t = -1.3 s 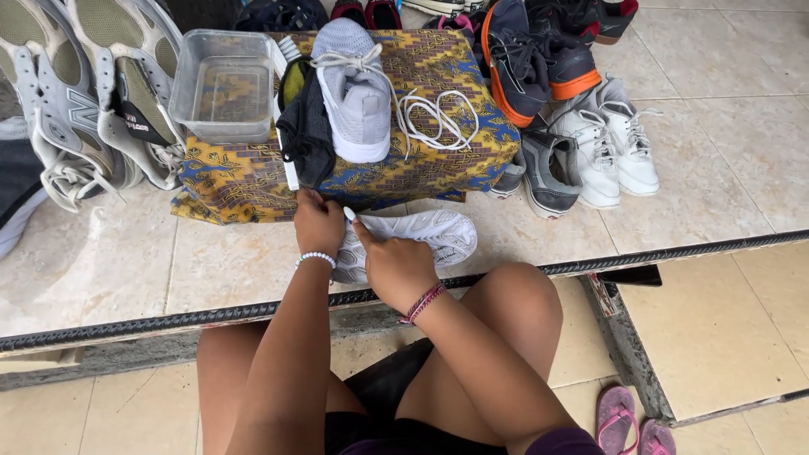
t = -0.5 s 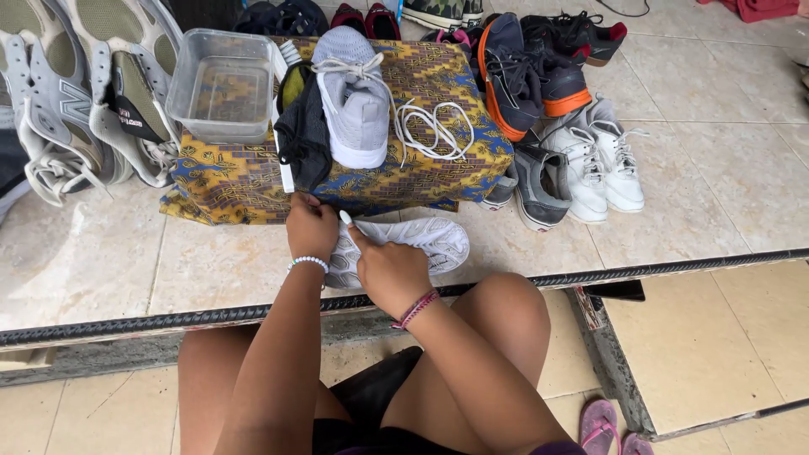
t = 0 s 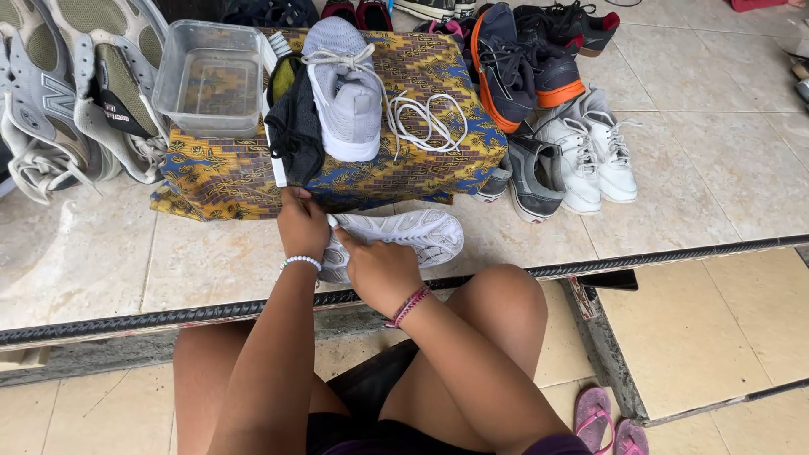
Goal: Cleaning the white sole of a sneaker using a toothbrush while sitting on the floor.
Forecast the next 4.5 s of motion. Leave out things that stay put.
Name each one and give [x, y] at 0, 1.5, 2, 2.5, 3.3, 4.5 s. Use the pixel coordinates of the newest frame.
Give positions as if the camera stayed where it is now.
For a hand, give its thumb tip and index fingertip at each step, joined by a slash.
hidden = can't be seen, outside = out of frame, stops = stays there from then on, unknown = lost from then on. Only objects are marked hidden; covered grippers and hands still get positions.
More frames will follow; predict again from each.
white and purple toothbrush: [345, 234] [366, 238] [374, 263] [372, 247] [366, 231] [371, 244]
white-soled sneaker: [388, 244] [389, 246] [390, 246] [389, 246] [386, 225] [382, 229]
left hand: [306, 202]/[308, 198] [314, 203]/[314, 200] [314, 202]/[314, 200] [320, 199]/[314, 201] [331, 188]/[340, 203] [331, 195]/[335, 216]
right hand: [357, 256]/[342, 231] [381, 261]/[365, 235] [395, 281]/[375, 256] [389, 263]/[370, 242] [384, 252]/[362, 225] [391, 268]/[368, 239]

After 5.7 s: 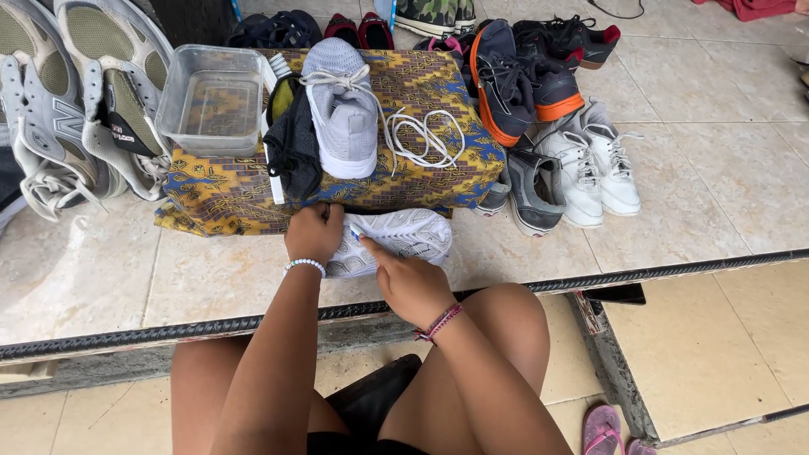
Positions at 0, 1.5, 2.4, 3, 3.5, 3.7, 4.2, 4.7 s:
white and purple toothbrush: [369, 245] [367, 249] [365, 249] [407, 249] [418, 241] [405, 245] [407, 254] [421, 250]
right hand: [388, 267]/[368, 238] [379, 269]/[364, 244] [381, 269]/[362, 242] [425, 266]/[401, 251] [439, 240]/[415, 240] [417, 245]/[396, 243] [420, 258]/[395, 252] [441, 249]/[414, 244]

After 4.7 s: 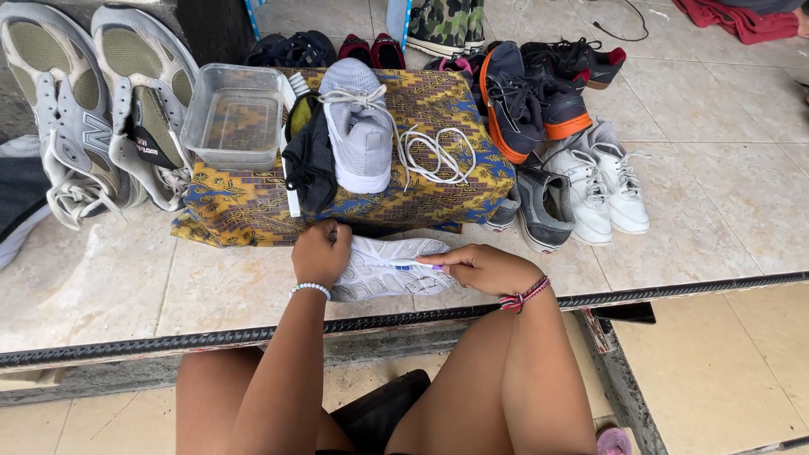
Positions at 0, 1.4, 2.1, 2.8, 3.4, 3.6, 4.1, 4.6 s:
white and purple toothbrush: [434, 267] [424, 268] [429, 263] [419, 264] [418, 259] [418, 263] [398, 293] [366, 281]
right hand: [454, 267]/[427, 260] [444, 271]/[458, 269] [448, 266]/[463, 264] [436, 267]/[451, 269] [436, 262]/[448, 271] [436, 266]/[447, 271] [414, 300]/[399, 284] [385, 316]/[372, 266]

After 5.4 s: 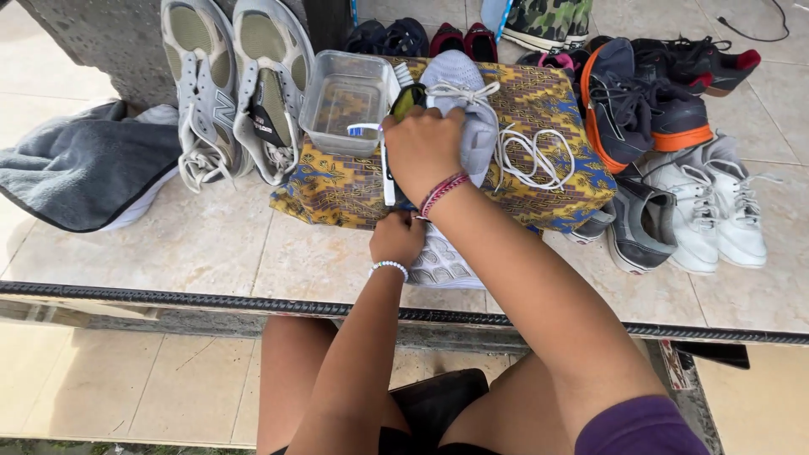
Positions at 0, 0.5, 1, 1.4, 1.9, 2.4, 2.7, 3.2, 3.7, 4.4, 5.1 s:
white and purple toothbrush: [386, 128] [430, 164] [487, 290] [488, 293] [493, 288] [493, 278] [466, 270] [447, 270] [442, 251] [436, 270] [474, 297]
left hand: [414, 218]/[416, 229] [413, 214]/[414, 229] [410, 216]/[413, 235] [409, 215]/[413, 236] [409, 215]/[410, 233] [407, 214]/[410, 233] [406, 214]/[411, 234] [400, 215]/[407, 229] [401, 213]/[404, 229] [399, 216]/[402, 231] [401, 207]/[407, 222]
right hand: [406, 133]/[395, 127] [462, 186]/[429, 153] [514, 306]/[492, 286] [500, 317]/[482, 289] [506, 316]/[490, 282] [510, 299]/[492, 271] [476, 294]/[467, 267] [461, 292]/[449, 264] [451, 272]/[444, 249] [448, 298]/[438, 268] [495, 324]/[476, 281]

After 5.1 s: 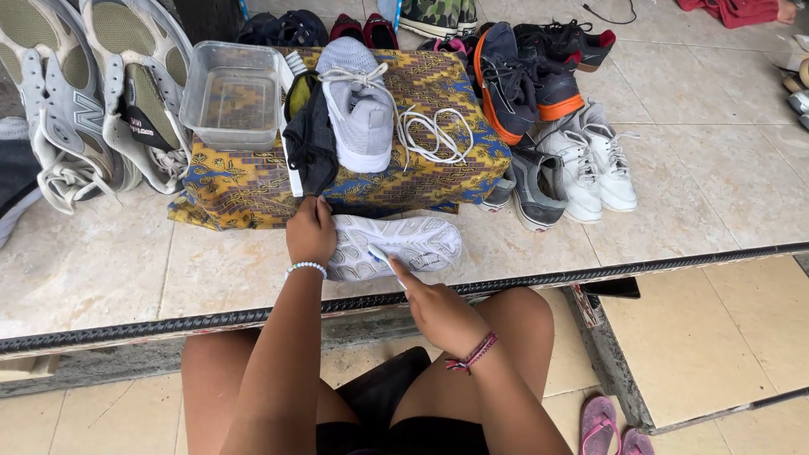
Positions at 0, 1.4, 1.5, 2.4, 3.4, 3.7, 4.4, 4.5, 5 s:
white and purple toothbrush: [397, 273] [406, 251] [414, 256] [391, 264] [389, 279] [379, 273] [419, 216] [418, 204] [418, 229]
left hand: [318, 199]/[328, 214] [363, 198]/[357, 214] [351, 198]/[356, 215] [346, 201]/[350, 222] [351, 205]/[352, 221] stops
right hand: [418, 295]/[398, 259] [423, 259]/[401, 252] [433, 263]/[409, 255] [402, 284]/[386, 258] [385, 290]/[391, 257] [382, 284]/[370, 253] [417, 214]/[438, 215] [409, 203]/[434, 208] [417, 213]/[434, 221]

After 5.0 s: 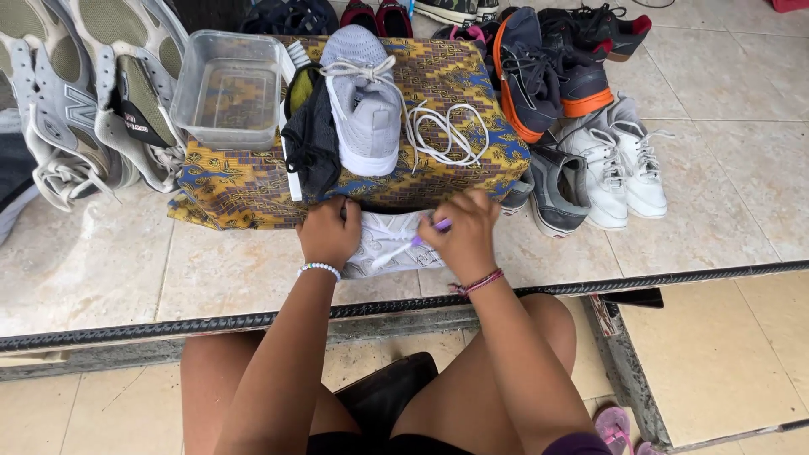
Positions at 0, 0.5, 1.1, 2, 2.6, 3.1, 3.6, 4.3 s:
white and purple toothbrush: [421, 236] [434, 230] [424, 228] [398, 248] [430, 235] [430, 243] [437, 234] [427, 251]
right hand: [420, 219]/[439, 228] [439, 205]/[455, 221] [426, 202]/[448, 219] [394, 227]/[417, 238] [421, 217]/[451, 226] [421, 224]/[448, 233] [433, 216]/[458, 229] [424, 227]/[450, 242]

